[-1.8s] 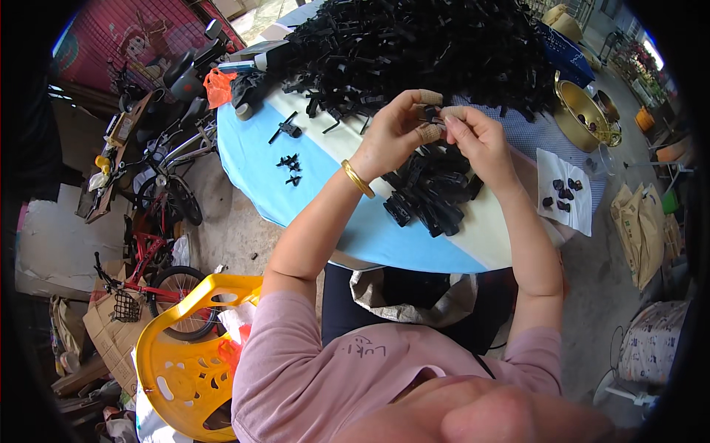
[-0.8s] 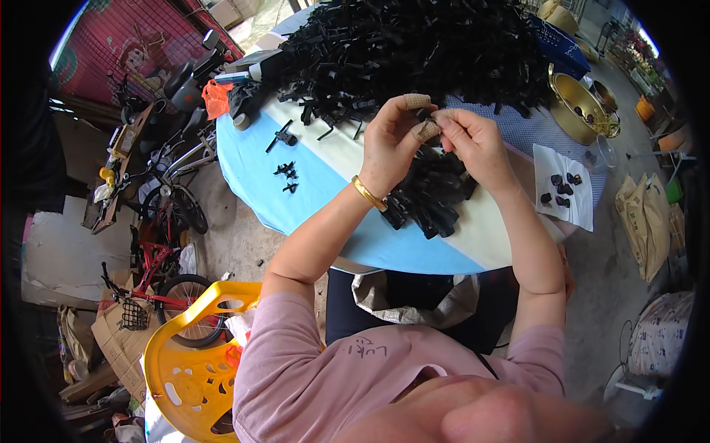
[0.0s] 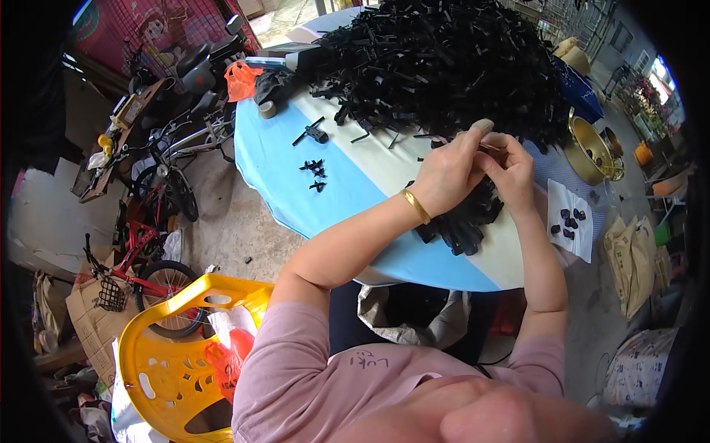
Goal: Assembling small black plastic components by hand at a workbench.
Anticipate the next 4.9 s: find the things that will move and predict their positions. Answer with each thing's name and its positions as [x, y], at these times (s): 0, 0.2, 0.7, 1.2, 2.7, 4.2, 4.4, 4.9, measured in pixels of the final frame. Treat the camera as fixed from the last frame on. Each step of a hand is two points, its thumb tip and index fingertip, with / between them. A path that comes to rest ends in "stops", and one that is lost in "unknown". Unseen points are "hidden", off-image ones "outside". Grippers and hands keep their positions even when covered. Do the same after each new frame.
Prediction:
blue-handled trimming knife: [495, 159] [498, 162] [504, 171] [484, 155] hidden [480, 144] stops
small black plastic part: hidden hidden [486, 137] [472, 142] hidden hidden hidden hidden
left hand: [479, 164]/[484, 126] [479, 164]/[491, 127] [463, 134]/[471, 122] [469, 147]/[468, 147] [437, 137]/[454, 123] [473, 150]/[473, 125] [473, 150]/[472, 128] [473, 149]/[469, 121]
right hand: [480, 150]/[483, 143] [481, 147]/[486, 141] [503, 132]/[496, 121] [486, 142]/[479, 129] [493, 134]/[490, 134] [481, 143]/[470, 143] [480, 146]/[471, 148] [482, 142]/[475, 140]

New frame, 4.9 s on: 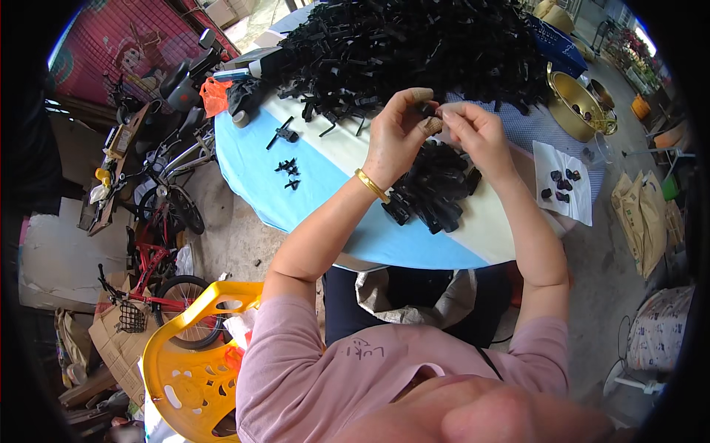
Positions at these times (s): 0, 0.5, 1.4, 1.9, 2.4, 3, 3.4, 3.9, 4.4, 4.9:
blue-handled trimming knife: [444, 115] [483, 138] [463, 156] [499, 187] [586, 295] outside outside outside outside hidden
small black plastic part: hidden [458, 109] [434, 111] [423, 125] [425, 120] [430, 121] [428, 121] [432, 123] [433, 126] [435, 129]
left hand: [437, 125]/[428, 96] [428, 116]/[410, 77] [437, 125]/[426, 108] [438, 128]/[433, 112] [432, 128]/[429, 106] [440, 130]/[437, 111] [438, 130]/[436, 112] [441, 133]/[438, 112] [439, 133]/[436, 112] [442, 138]/[438, 119]
right hand: [445, 116]/[438, 115] [473, 103]/[470, 98] [451, 118]/[445, 119] [448, 122]/[447, 131] [600, 281]/[531, 305] outside outside [131, 431]/outside outside/[277, 423] outside/[453, 310]

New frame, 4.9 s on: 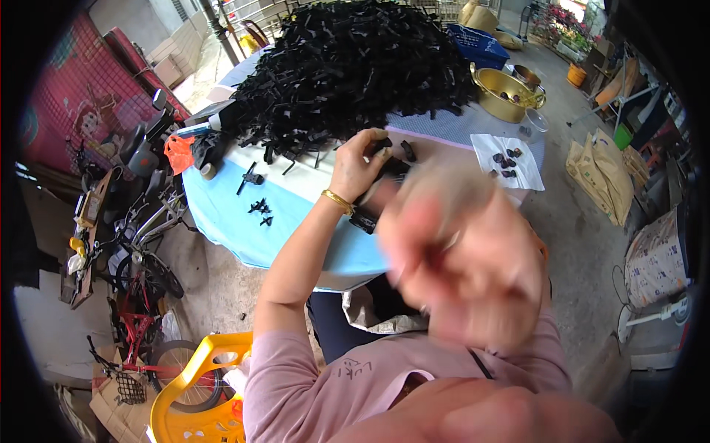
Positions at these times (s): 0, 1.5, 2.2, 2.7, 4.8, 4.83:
small black plastic part: hidden hidden [367, 119] [370, 126] [368, 132] [372, 133]
left hand: [387, 151]/[380, 136] [370, 153]/[371, 141] [373, 142]/[358, 107] [369, 142]/[366, 115] [354, 126]/[360, 113] [361, 128]/[366, 113]
right hand: [442, 328]/[394, 189] [393, 134]/[382, 125] [374, 124]/[377, 118] [378, 131]/[376, 128] stops

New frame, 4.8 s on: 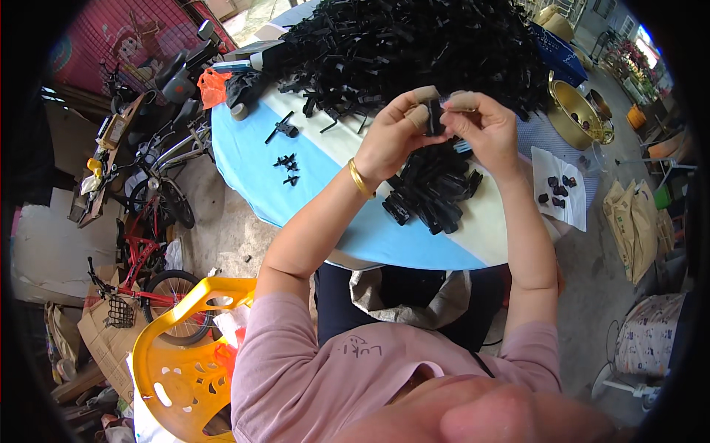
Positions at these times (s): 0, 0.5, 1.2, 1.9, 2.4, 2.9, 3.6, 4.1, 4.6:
blue-handled trimming knife: [461, 144] [464, 155] [479, 143] [469, 122] [461, 108] [463, 145] [460, 151] [453, 108] [460, 111]
small black plastic part: hidden hidden hidden [412, 100] [438, 105] [435, 100] [431, 104] [411, 92] [439, 110]
left hand: [424, 107]/[432, 91] [437, 120]/[432, 98] [434, 137]/[434, 114] [411, 103]/[402, 79] [436, 110]/[431, 83] [439, 114]/[428, 88] [435, 112]/[431, 98] [405, 83]/[416, 75] [449, 129]/[450, 97]
right hand: [444, 119]/[445, 108] [444, 111]/[434, 113] [466, 98]/[456, 97] [457, 101]/[458, 94] [442, 113]/[444, 106] [454, 101]/[447, 105] [444, 109]/[438, 117] [444, 111]/[446, 100] [442, 113]/[447, 110]

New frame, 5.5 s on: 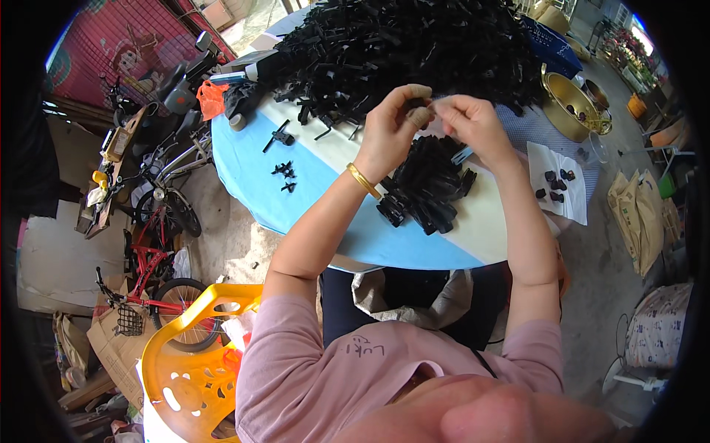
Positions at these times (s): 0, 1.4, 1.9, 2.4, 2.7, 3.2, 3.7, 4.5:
blue-handled trimming knife: [461, 153] [439, 118] [458, 141] [448, 148] [452, 153] [444, 107] [445, 110] [456, 159]
small black plastic part: hidden [414, 116] [417, 103] [419, 102] [419, 104] [397, 96] [423, 108] [415, 113]
left hand: [424, 111]/[426, 96] [413, 109]/[430, 106] [415, 111]/[419, 92] [421, 113]/[417, 96] [421, 115]/[418, 100] [394, 88]/[403, 74] [433, 123]/[430, 89] [423, 118]/[419, 104]
right hand: [443, 105]/[435, 108] [432, 121]/[424, 104] [438, 107]/[434, 97] [432, 106]/[426, 111] [431, 109]/[426, 117] [433, 114]/[436, 102] [432, 114]/[432, 108] [429, 112]/[423, 121]

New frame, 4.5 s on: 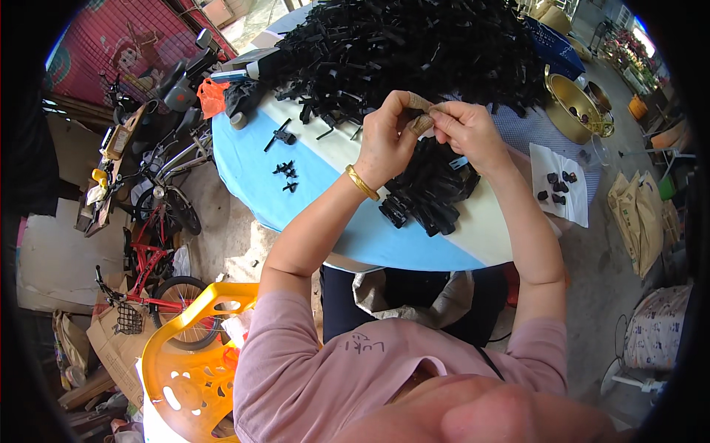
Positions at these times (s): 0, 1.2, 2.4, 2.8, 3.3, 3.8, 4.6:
blue-handled trimming knife: [458, 161] hidden [456, 151] [453, 154] [448, 111] [458, 153] [452, 158]
left hand: [425, 120]/[421, 105] [416, 104]/[423, 100] [423, 115]/[419, 93] [422, 116]/[420, 100] [405, 96]/[414, 81] [434, 128]/[430, 95] [427, 116]/[422, 100]
right hand: [432, 114]/[425, 122] [443, 103]/[437, 96] [437, 111]/[433, 110] [434, 112]/[430, 114] [438, 115]/[438, 103] [435, 113]/[434, 114] [432, 109]/[425, 113]

